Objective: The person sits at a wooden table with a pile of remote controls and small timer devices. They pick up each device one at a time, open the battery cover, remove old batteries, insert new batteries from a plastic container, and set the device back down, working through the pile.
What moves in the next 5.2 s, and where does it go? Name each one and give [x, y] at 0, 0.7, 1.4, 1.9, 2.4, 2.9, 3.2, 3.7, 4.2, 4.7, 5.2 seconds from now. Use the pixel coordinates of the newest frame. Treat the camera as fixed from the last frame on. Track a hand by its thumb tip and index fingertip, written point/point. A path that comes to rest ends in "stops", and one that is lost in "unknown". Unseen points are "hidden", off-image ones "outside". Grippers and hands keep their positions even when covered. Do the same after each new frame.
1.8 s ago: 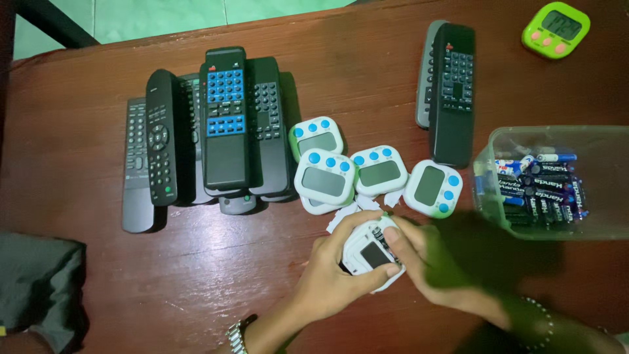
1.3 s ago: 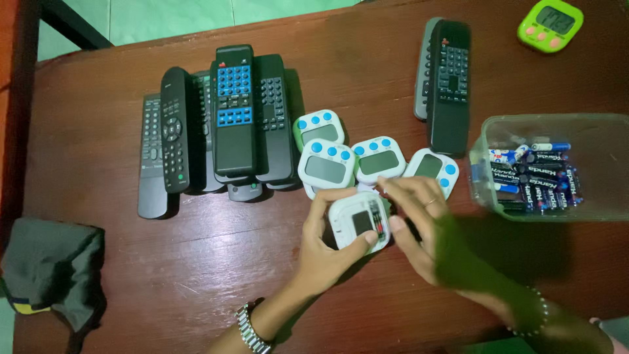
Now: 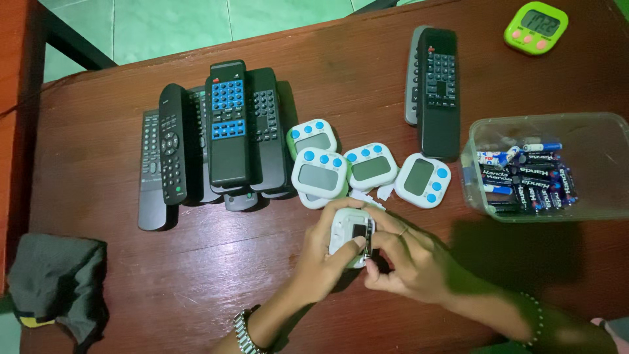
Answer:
white timer with blue buttons: [351, 237] [346, 229] [356, 236] [359, 232] [363, 232] [361, 208] [375, 194] [372, 187] [352, 121] [344, 110] [344, 110]
white timer with blue buttons: [319, 173] [319, 173] [319, 173] [319, 173] [319, 173] [319, 173] [316, 169] [315, 155] [310, 153] [303, 152] [292, 139]
white timer with blue buttons: [312, 140] [312, 140] [312, 140] [312, 140] [312, 140] [312, 140] [312, 140] [306, 129] [301, 130] [286, 119] [286, 119]
white timer with blue buttons: [370, 166] [370, 166] [370, 166] [370, 166] [370, 166] [370, 166] [370, 166] [364, 148] [356, 158] [356, 153] [356, 153]
white timer with blue buttons: [313, 201] [313, 201] [313, 201] [313, 201] [313, 201] hidden hidden hidden [317, 182] [310, 179] [317, 180]
small black battery: [369, 239] [361, 228] [397, 223] [535, 177] hidden hidden hidden hidden hidden hidden hidden
left hand: [359, 241]/[361, 205] [349, 229]/[342, 198] [359, 242]/[356, 206] [354, 240]/[351, 203] [358, 235]/[354, 204] [345, 222]/[343, 185] [351, 236]/[349, 206] [358, 225]/[335, 178] [359, 222]/[336, 176] [354, 219]/[335, 174] [321, 217]/[324, 187]
right hand: [368, 262]/[377, 237] [358, 270]/[358, 224] [406, 235]/[399, 231] [520, 170]/[517, 160] [489, 165]/[496, 155] [383, 234]/[381, 209] [394, 198]/[387, 179] [369, 217]/[376, 165] [343, 151]/[362, 105] [357, 156]/[366, 112] [414, 212]/[388, 164]

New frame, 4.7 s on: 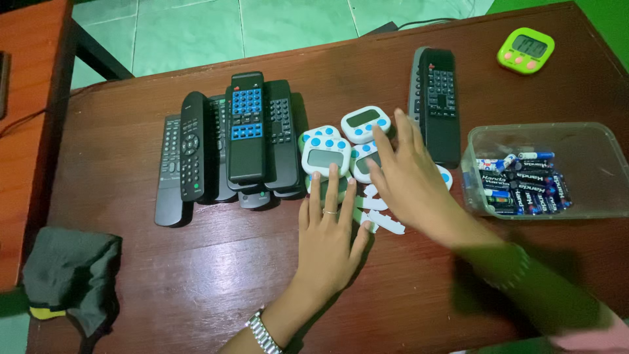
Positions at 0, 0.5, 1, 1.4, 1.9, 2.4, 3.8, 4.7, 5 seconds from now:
white timer with blue buttons: [443, 178] [426, 181] [400, 163] [364, 145] [366, 137] stops
white timer with blue buttons: [325, 156] [322, 135] stops
white timer with blue buttons: [325, 185] [332, 186] [329, 177] [322, 167] stops
black remote with blue buttons: [247, 128] [247, 128] [247, 128] [247, 128] [249, 127] [385, 164] [371, 208] [332, 199] [335, 194]
black remote with red power button: [439, 105] [447, 107] [454, 117] stops
blue and black battery: hidden hidden hidden hidden hidden [374, 218] hidden [422, 212] hidden
blue and black battery: hidden hidden hidden hidden hidden [362, 215] hidden hidden [364, 241]
left hand: [366, 224]/[349, 181] [335, 221]/[339, 192] [340, 208]/[334, 194] [334, 207]/[323, 176] [262, 163]/[241, 151] [349, 225]/[358, 202] [392, 260]/[362, 210] [385, 259]/[345, 210] [371, 263]/[338, 200]
right hand: [370, 165]/[379, 125] [422, 221]/[398, 174] [409, 199]/[390, 163] [377, 182]/[356, 158] [366, 203]/[358, 174] [390, 235]/[381, 196] [396, 240]/[370, 211] [417, 213]/[426, 196] [480, 179]/[500, 142]

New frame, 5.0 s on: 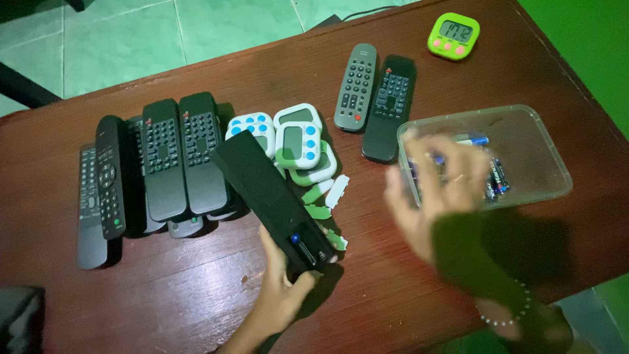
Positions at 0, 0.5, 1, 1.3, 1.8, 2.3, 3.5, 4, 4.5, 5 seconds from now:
black remote with blue buttons: [274, 202] [274, 211] [281, 206] [294, 209] [301, 212] [303, 212] [298, 205] [289, 197] [217, 162] [227, 147]
blue and black battery: [304, 250] [312, 256] [303, 251] [308, 262] [309, 264] [309, 262] [312, 246] hidden hidden hidden
left hand: [313, 271]/[272, 210] [326, 278]/[276, 215] [322, 282]/[284, 206] [320, 290]/[288, 206] [323, 291]/[290, 212] [323, 289]/[288, 213] [323, 269]/[296, 210] [315, 271]/[276, 202] [233, 211]/[185, 184] [255, 204]/[201, 171]
right hand: [395, 175]/[405, 137] [316, 253]/[307, 211] [324, 271]/[305, 204] [320, 284]/[295, 209] [318, 290]/[279, 214] [318, 289]/[276, 222] [316, 270]/[295, 266] [371, 195]/[375, 179] [329, 237]/[334, 202] [301, 268]/[292, 240]

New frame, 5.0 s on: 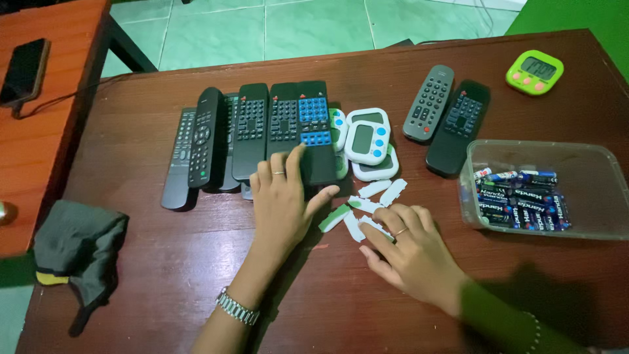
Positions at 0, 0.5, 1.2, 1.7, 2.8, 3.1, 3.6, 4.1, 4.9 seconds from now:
black remote with red power button: [251, 132] [245, 132] [365, 161] [373, 184] [406, 203] [382, 190] [403, 206] [360, 174] [345, 181]
blue and black battery: hidden hidden [363, 218] [398, 241] hidden hidden hidden [390, 221] hidden
blue and black battery: hidden hidden [352, 217] [387, 243] hidden hidden hidden hidden hidden
left hand: [334, 186]/[296, 148] [260, 163]/[236, 143] [335, 200]/[371, 195] [373, 233]/[387, 206] [394, 254]/[392, 216] [387, 244]/[388, 213] [389, 254]/[384, 217] [372, 232]/[372, 205] [360, 234]/[361, 209]
right hand: [364, 252]/[362, 224] [352, 265]/[344, 225] [381, 251]/[389, 209] [396, 227]/[390, 200] [415, 237]/[404, 234] [399, 237]/[390, 203] [410, 238]/[399, 230] [382, 232]/[394, 194] [539, 171]/[551, 150]

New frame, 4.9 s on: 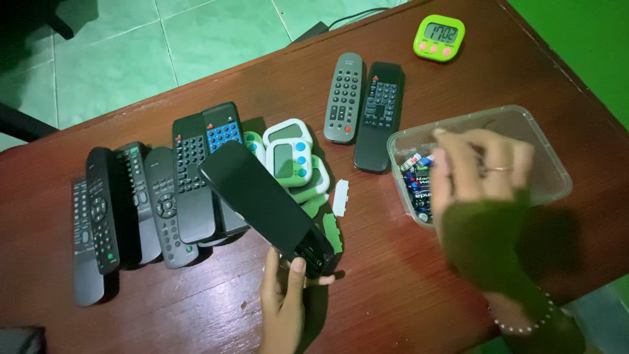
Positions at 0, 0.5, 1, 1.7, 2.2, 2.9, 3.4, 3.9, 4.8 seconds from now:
black remote with red power button: [267, 208] [284, 208] [286, 208] [277, 214] [290, 221] [309, 216] [319, 212] [338, 219] [301, 209]
left hand: [299, 258]/[296, 229] [307, 260]/[303, 229] [299, 264]/[298, 228] [296, 273]/[287, 233] [313, 278]/[301, 243] [316, 276]/[287, 244] [326, 279]/[289, 248] [337, 289]/[292, 256] [309, 270]/[278, 241]
right hand: [441, 155]/[444, 134] [407, 166]/[402, 167] [403, 181]/[403, 167] [320, 292]/[312, 256] [326, 292]/[323, 250] [329, 297]/[321, 268] [338, 291]/[326, 272] [345, 294]/[325, 268] [334, 281]/[327, 265]

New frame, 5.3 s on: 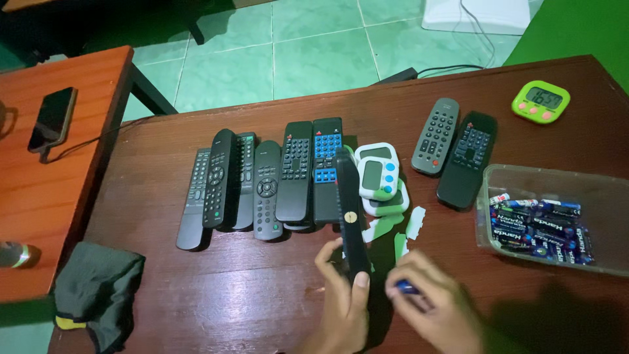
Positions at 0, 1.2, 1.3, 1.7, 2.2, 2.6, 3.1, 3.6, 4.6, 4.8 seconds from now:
black remote with red power button: [351, 218] [324, 166] stops
black remote with red power button: [294, 171] [293, 167] [292, 170] [265, 177] [374, 159] [411, 205] [417, 220] [401, 220] [388, 219] [379, 218]
blue and black battery: hidden hidden hidden hidden [336, 234] [408, 265] hidden hidden [400, 269] [402, 259]
left hand: [360, 270]/[338, 239] [305, 241]/[296, 186] [311, 231]/[293, 186] [260, 208]/[236, 175] [302, 234]/[338, 214] [395, 286]/[389, 231] [412, 294]/[389, 243] [402, 281]/[382, 245] [405, 279]/[382, 230] [401, 275]/[377, 232]
right hand: [394, 288]/[394, 276] [406, 282]/[406, 254] [398, 290]/[398, 260] [394, 292]/[392, 259] [400, 294]/[399, 247] [421, 254]/[397, 229] [423, 261]/[404, 231] [412, 263]/[398, 232] [401, 272]/[390, 233] [390, 269]/[388, 234]

